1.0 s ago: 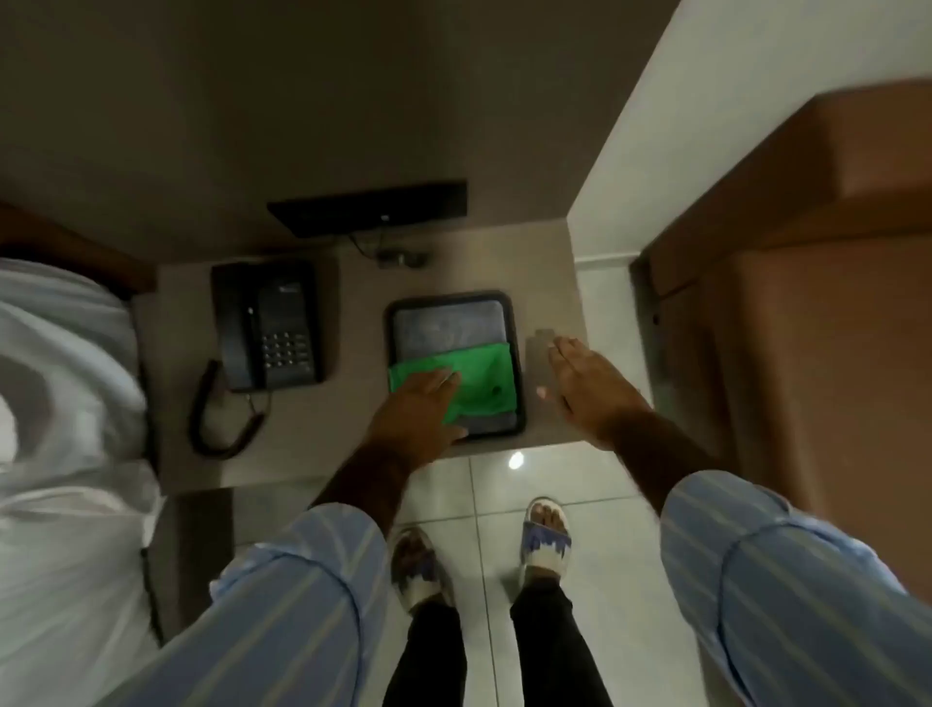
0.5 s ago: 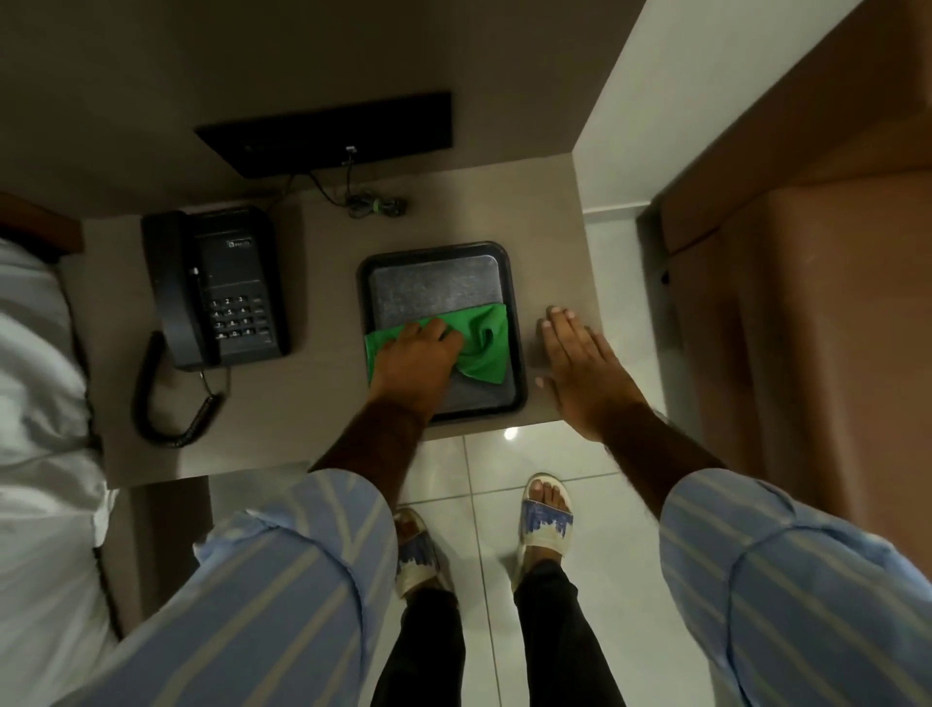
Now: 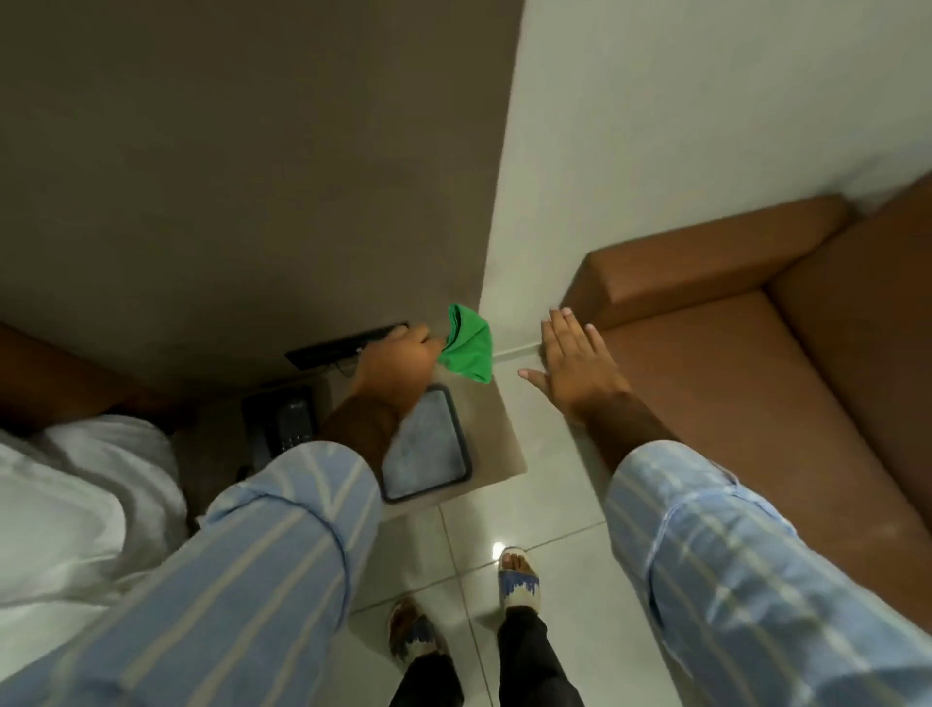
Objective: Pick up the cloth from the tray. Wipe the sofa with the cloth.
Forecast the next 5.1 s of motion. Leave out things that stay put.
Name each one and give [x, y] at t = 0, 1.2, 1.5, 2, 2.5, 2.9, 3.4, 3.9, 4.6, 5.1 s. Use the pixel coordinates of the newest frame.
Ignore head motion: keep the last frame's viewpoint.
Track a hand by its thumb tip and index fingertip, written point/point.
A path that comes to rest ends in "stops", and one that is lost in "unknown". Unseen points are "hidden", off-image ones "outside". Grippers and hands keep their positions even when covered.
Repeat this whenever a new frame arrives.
green cloth: [460, 347] outside outside outside outside outside [926, 605] outside outside outside
left hand: [419, 367]/[435, 347] outside outside outside outside outside outside/[924, 617] outside outside outside
right hand: [523, 364]/[551, 315] outside outside outside outside outside outside outside outside outside

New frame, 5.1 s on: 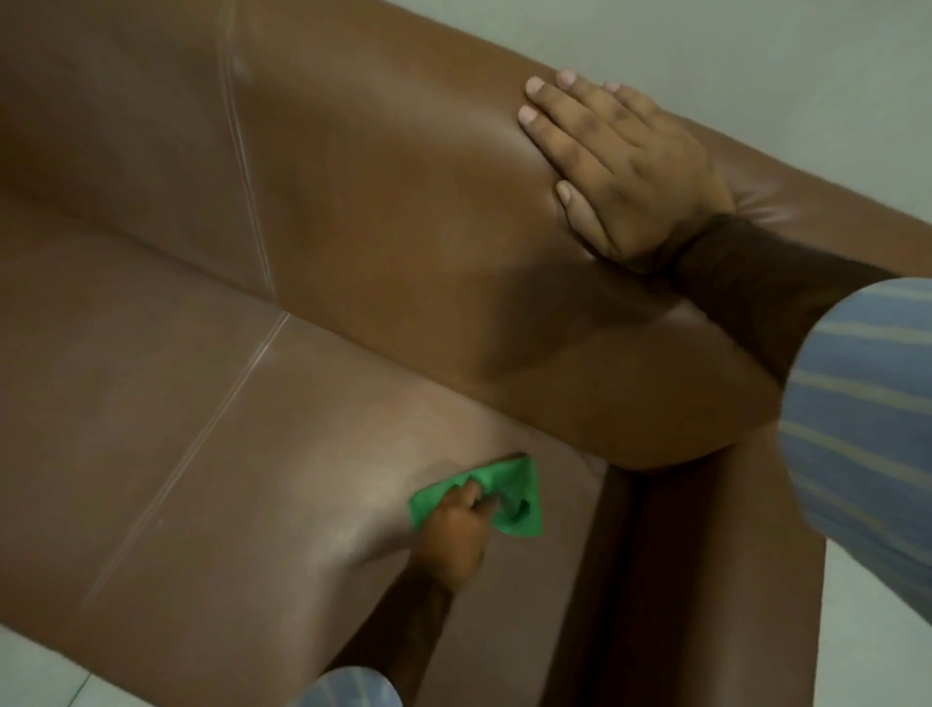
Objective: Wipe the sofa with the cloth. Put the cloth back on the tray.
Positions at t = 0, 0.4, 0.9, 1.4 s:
green cloth: [482, 494] [296, 496] hidden hidden
right hand: [562, 174]/[535, 92] [474, 184]/[509, 92] unknown

